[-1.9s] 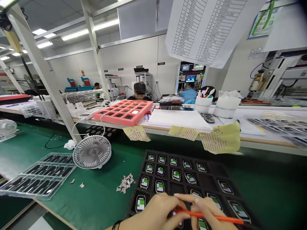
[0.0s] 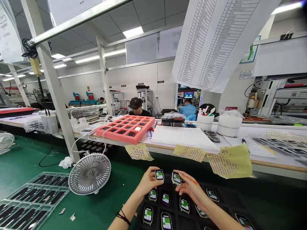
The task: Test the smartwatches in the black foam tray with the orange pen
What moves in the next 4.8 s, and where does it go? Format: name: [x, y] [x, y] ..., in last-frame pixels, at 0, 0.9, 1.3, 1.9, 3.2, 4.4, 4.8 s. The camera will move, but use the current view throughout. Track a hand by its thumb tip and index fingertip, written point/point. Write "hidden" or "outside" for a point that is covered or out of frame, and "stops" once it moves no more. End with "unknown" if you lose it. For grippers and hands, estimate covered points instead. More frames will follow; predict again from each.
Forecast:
orange pen: [190, 179] [220, 197] stops
strapless smartwatch: [159, 174] [194, 194] [194, 193] [194, 192] [191, 188] stops
strapless smartwatch: [177, 178] [206, 199] [206, 198] [206, 197] [205, 195] [207, 199] [207, 198]
left hand: [164, 183]/[160, 171] [199, 193]/[195, 187] [195, 186]/[194, 184] [194, 185]/[194, 183] [195, 187]/[191, 180] [194, 186]/[192, 184] [195, 187]/[191, 181]
right hand: [177, 173]/[173, 171] [208, 191]/[199, 187] [207, 196]/[200, 188] [209, 196]/[201, 186] [207, 199]/[200, 185] [208, 194]/[201, 190] [208, 196]/[202, 190]

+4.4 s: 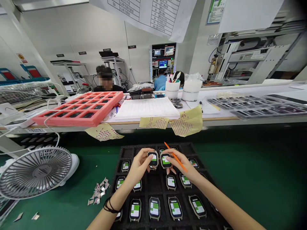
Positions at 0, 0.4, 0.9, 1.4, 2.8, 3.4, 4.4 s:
left hand: [154, 155]/[154, 152] [155, 155]/[153, 150] [154, 155]/[153, 149] [153, 155]/[153, 155] [155, 157]/[154, 146] [155, 156]/[154, 154] [157, 161]/[153, 146]

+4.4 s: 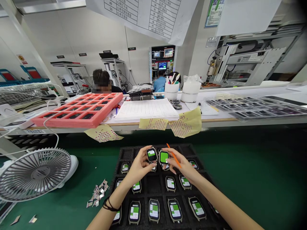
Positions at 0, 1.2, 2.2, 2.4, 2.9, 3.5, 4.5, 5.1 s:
orange pen: [174, 156] [175, 174] [193, 170] [195, 170] [196, 172] [196, 175] [177, 161] [179, 157]
strapless smartwatch: [152, 155] [158, 176] [154, 167] [157, 168] [159, 171] [159, 172] [153, 166] [144, 151]
strapless smartwatch: [164, 157] [162, 175] [159, 167] [162, 168] [163, 170] [164, 171] [162, 165] [165, 159]
left hand: [157, 162]/[152, 147] [163, 185]/[166, 165] [160, 176]/[160, 157] [161, 177]/[163, 158] [161, 178]/[164, 159] [160, 180]/[164, 160] [164, 174]/[162, 157] [145, 157]/[143, 146]
right hand: [166, 158]/[162, 151] [164, 174]/[155, 165] [192, 158]/[174, 165] [193, 160]/[177, 173] [192, 160]/[176, 174] [193, 163]/[175, 176] [165, 165]/[177, 165] [167, 157]/[179, 162]

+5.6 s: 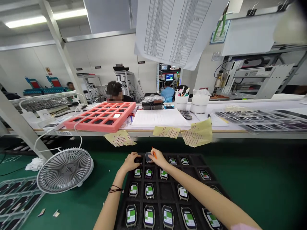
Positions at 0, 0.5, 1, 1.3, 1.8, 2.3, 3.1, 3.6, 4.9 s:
orange pen: [154, 153] [177, 155] [178, 154] [179, 154] [188, 163] [191, 163] [194, 163] [192, 163] [192, 164]
strapless smartwatch: [162, 159] [160, 160] [164, 161] [163, 157] [170, 164] [172, 165] [173, 165] [172, 164] [171, 163]
strapless smartwatch: [172, 160] [172, 161] [171, 160] [176, 157] [180, 165] [182, 166] [185, 166] [183, 165] [182, 165]
left hand: [138, 165]/[141, 158] [159, 161]/[161, 158] [168, 159]/[167, 156] [166, 162]/[165, 154] [170, 158]/[170, 158] [175, 164]/[172, 159] [171, 160]/[173, 160] [176, 167]/[172, 158] [176, 168]/[171, 158]
right hand: [146, 153]/[151, 156] [170, 157]/[171, 156] [166, 155]/[166, 152] [175, 149]/[171, 152] [179, 165]/[175, 159] [184, 166]/[178, 160] [187, 163]/[180, 160] [185, 165]/[179, 159] [183, 168]/[179, 159]

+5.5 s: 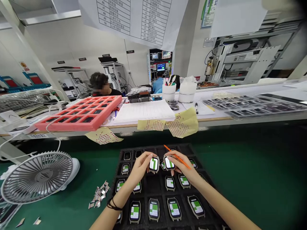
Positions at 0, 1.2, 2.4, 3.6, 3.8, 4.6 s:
strapless smartwatch: [153, 164] [153, 162] [151, 161] [152, 157] stops
left hand: [154, 154]/[156, 158] [157, 160]/[156, 157] [154, 154]/[153, 156] [155, 157]/[154, 151] [155, 157]/[154, 151] [157, 164]/[155, 151]

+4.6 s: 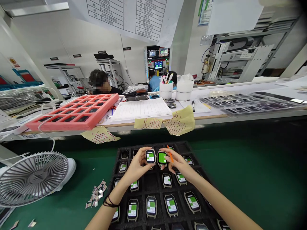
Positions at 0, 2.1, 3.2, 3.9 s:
orange pen: [170, 155] [190, 159] [189, 166] [192, 161]
strapless smartwatch: [150, 157] [153, 167] [155, 166] [155, 165]
strapless smartwatch: [162, 158] [158, 165] [161, 166] [161, 163]
left hand: [154, 163]/[151, 150] [157, 176]/[158, 156] [157, 174]/[160, 156] [156, 173]/[160, 157]
right hand: [164, 156]/[159, 150] [188, 158]/[175, 159] [186, 162]/[172, 167] [184, 158]/[177, 165]

